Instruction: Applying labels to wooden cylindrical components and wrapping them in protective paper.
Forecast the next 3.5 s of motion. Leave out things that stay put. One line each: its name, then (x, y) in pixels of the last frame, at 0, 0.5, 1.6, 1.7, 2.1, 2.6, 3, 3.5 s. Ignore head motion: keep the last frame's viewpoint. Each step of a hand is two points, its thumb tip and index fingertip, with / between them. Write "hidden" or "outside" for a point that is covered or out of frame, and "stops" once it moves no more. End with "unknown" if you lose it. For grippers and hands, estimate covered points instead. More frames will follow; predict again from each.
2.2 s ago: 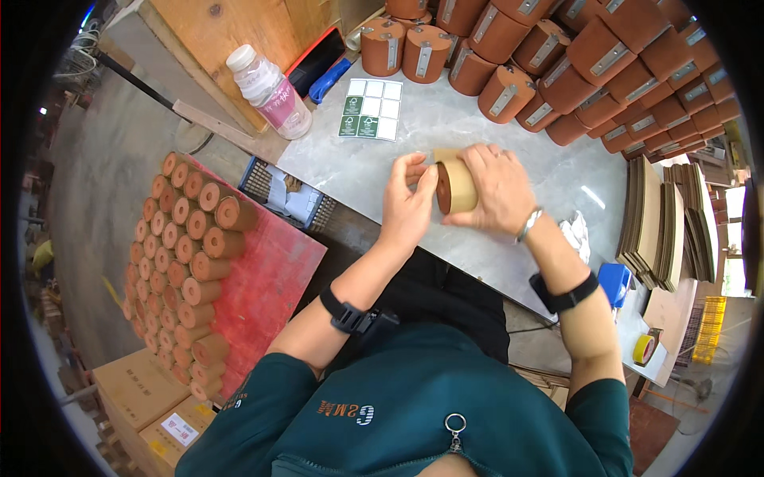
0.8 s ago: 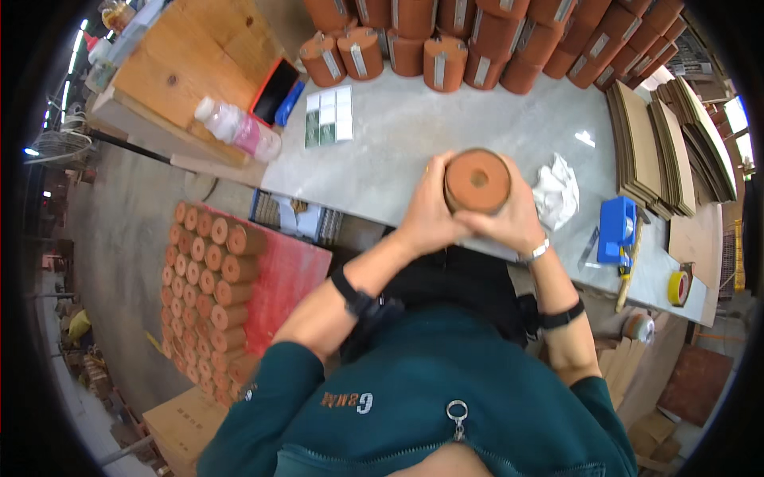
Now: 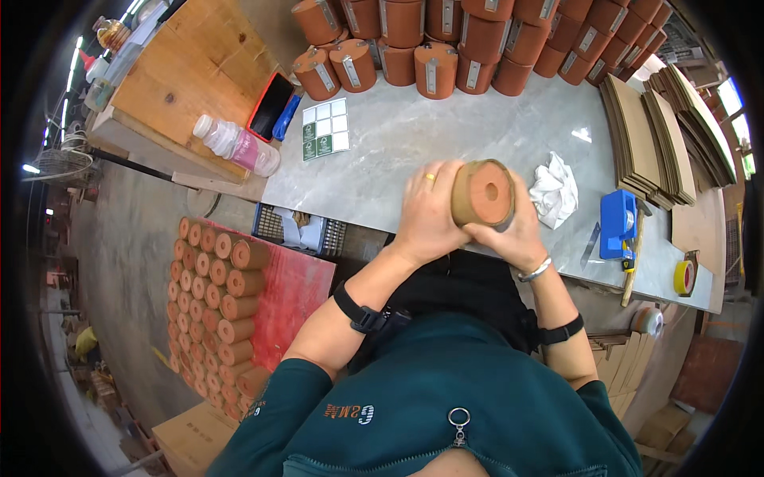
wooden cylinder wrapped in brown paper: (482, 196) (481, 205) (474, 209) (474, 209) (474, 210) (475, 211) (474, 214) (469, 213)
left hand: (476, 221)/(465, 161) (473, 216)/(471, 173) (440, 204)/(437, 205) (439, 205)/(438, 205) (440, 205)/(438, 206) (442, 206)/(439, 207) (439, 209)/(436, 211) (458, 228)/(462, 231)
right hand: (467, 224)/(494, 166) (484, 217)/(500, 186) (494, 214)/(510, 214) (494, 214)/(510, 214) (497, 210)/(511, 214) (498, 212)/(514, 217) (493, 214)/(499, 182) (485, 222)/(497, 191)

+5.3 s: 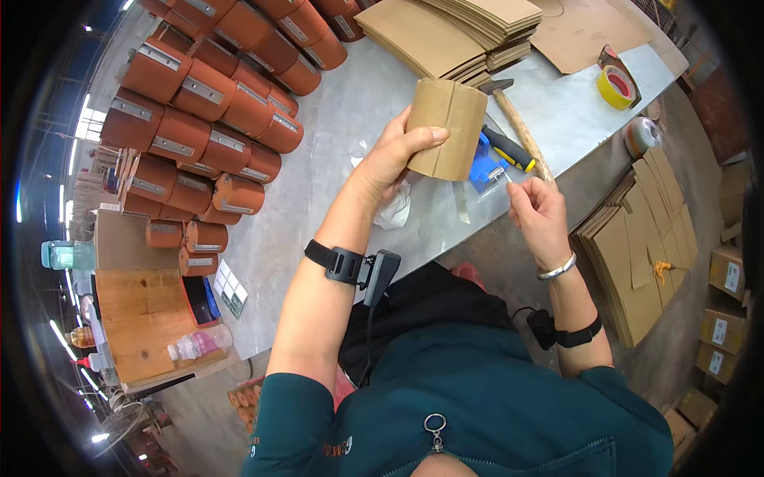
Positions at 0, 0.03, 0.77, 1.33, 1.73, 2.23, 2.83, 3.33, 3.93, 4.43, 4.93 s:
wooden cylinder wrapped in brown paper: (445, 129) (446, 130) (423, 176) (391, 218) (350, 273) (250, 375) (321, 414) (359, 442) (335, 454) stops
wooden cylinder with metal strips: (198, 261) (198, 261) (198, 261) (198, 261) (198, 261) (198, 261) (198, 261) (198, 261) (198, 261) (205, 251) (317, 282)
white cloth: (393, 207) (393, 207) (393, 207) (393, 207) (393, 207) (393, 207) (393, 207) (393, 207) (393, 207) (370, 197) (370, 216)
left hand: (445, 132)/(447, 109) (446, 132)/(448, 109) (452, 187)/(431, 131) (431, 222)/(406, 160) (381, 268)/(380, 198) (278, 339)/(284, 277) (318, 417)/(323, 398) (367, 449)/(360, 441) (271, 379)/(278, 364) (213, 245)/(186, 253) (329, 289)/(275, 262)
right hand: (509, 184)/(513, 204) (507, 184)/(513, 203) (449, 187)/(466, 194) (429, 205)/(461, 213) (397, 244)/(401, 193) (312, 318)/(300, 276) (339, 294)/(334, 284) (338, 295)/(334, 284) (424, 182)/(415, 157) (407, 210)/(398, 185) (401, 206)/(394, 193)

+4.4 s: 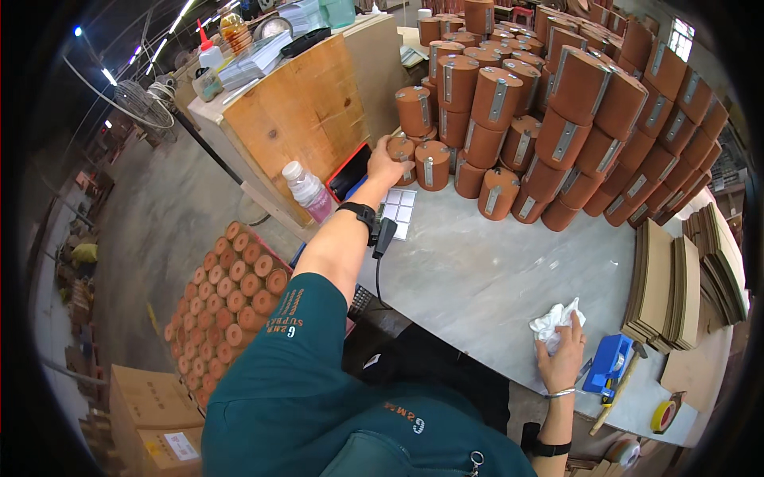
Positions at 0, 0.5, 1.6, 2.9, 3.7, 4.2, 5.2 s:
wooden cylinder with metal strips: (401, 160) (470, 315) (501, 311) (500, 308) (485, 290) (479, 288) (485, 299)
white cloth: (555, 323) (544, 332) (503, 366) (487, 357) (538, 329) (485, 352) (524, 343)
left hand: (412, 168)/(386, 136) (469, 328)/(469, 267) (498, 337)/(500, 282) (493, 329)/(493, 290) (467, 259)/(496, 274) (456, 259)/(494, 275) (463, 268)/(501, 281)
right hand: (542, 345)/(559, 330) (546, 341)/(554, 332) (503, 363)/(510, 341) (490, 365)/(495, 317) (535, 343)/(541, 326) (489, 364)/(496, 351) (522, 352)/(526, 336)

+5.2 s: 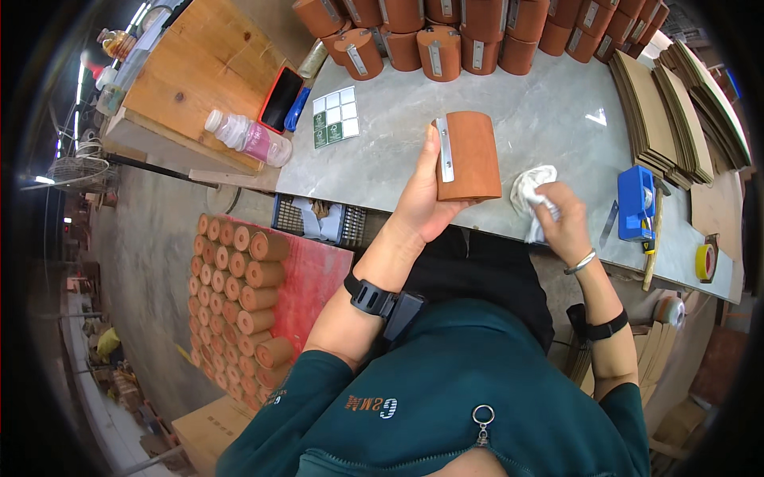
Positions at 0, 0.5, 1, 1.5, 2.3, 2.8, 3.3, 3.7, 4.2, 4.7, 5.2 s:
wooden cylinder with metal strips: (467, 156) (463, 187) (421, 177) (445, 185) (432, 181) (459, 187) (466, 191) (459, 188) (464, 192) (469, 198) (477, 182)
white cloth: (534, 194) (546, 133) (470, 204) (471, 168) (569, 168) (566, 181) stops
left hand: (425, 127)/(477, 132) (427, 150)/(477, 152) (369, 154)/(433, 148) (401, 158)/(462, 153) (395, 156)/(469, 159) (416, 153)/(477, 157) (428, 155)/(467, 149) (416, 152)/(478, 156) (419, 156)/(473, 157) (434, 159)/(478, 161) (424, 149)/(457, 145)
right hand: (536, 209)/(533, 190) (549, 132)/(554, 119) (471, 223)/(462, 205) (477, 183)/(476, 150) (571, 174)/(578, 156) (507, 201)/(515, 180) (490, 206)/(501, 206) (517, 201)/(525, 214) (490, 224)/(494, 221) (502, 204)/(509, 213) (496, 187)/(499, 163)

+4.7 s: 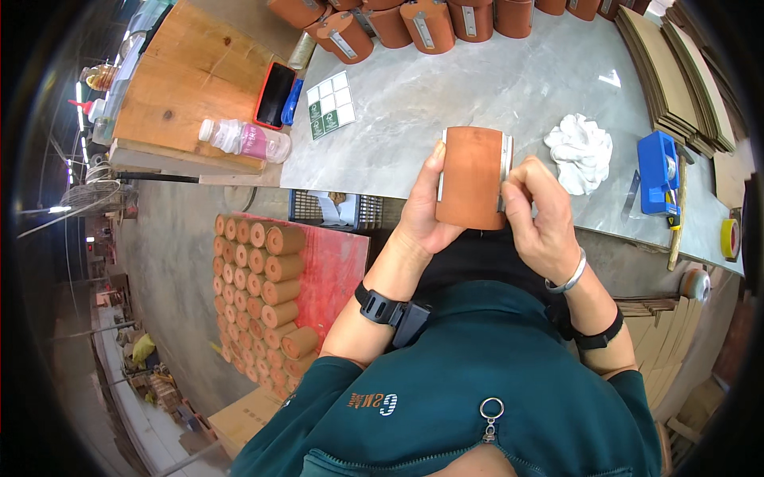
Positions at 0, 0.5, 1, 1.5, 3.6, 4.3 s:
wooden cylinder with metal strips: (474, 178) (483, 159) (471, 150) (528, 122) (505, 119) (505, 119)
sheet of green labels: (331, 105) (331, 105) (331, 105) (329, 101) (396, 140) (376, 145)
left hand: (431, 139)/(482, 136) (418, 130)/(458, 120) (434, 136)/(470, 124) (378, 115)/(360, 90) (427, 160)/(433, 146) (427, 170)/(428, 156)
right hand: (510, 183)/(518, 193) (503, 164)/(506, 137) (504, 158)/(503, 136) (512, 148)/(542, 98) (486, 142)/(491, 130) (451, 182)/(452, 167)

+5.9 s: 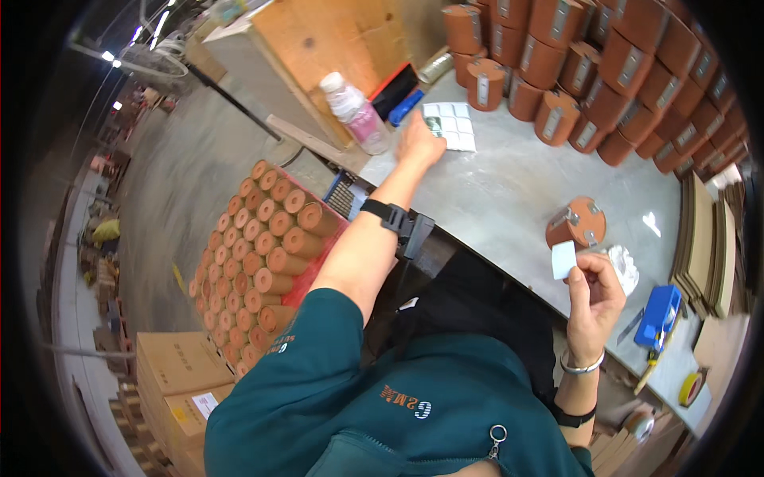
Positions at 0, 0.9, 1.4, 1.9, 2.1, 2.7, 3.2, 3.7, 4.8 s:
wooden cylinder with metal strips: (577, 225) (577, 225) (577, 225) (577, 225) (577, 225) (577, 225) (589, 231) (570, 231) (559, 251)
green label sticker: (563, 260) (547, 262) (486, 242) (511, 245) (520, 242) (544, 252) (616, 274) (600, 277) (575, 261)
left hand: (442, 140)/(425, 120) (529, 262)/(528, 257) (468, 247)/(465, 245) (499, 252)/(495, 248) (510, 257)/(506, 251) (536, 272)/(530, 266) (582, 267)/(578, 197) (582, 245)/(575, 202) (558, 230)/(570, 230)
right hand: (575, 271)/(576, 264) (570, 266)/(578, 235) unknown

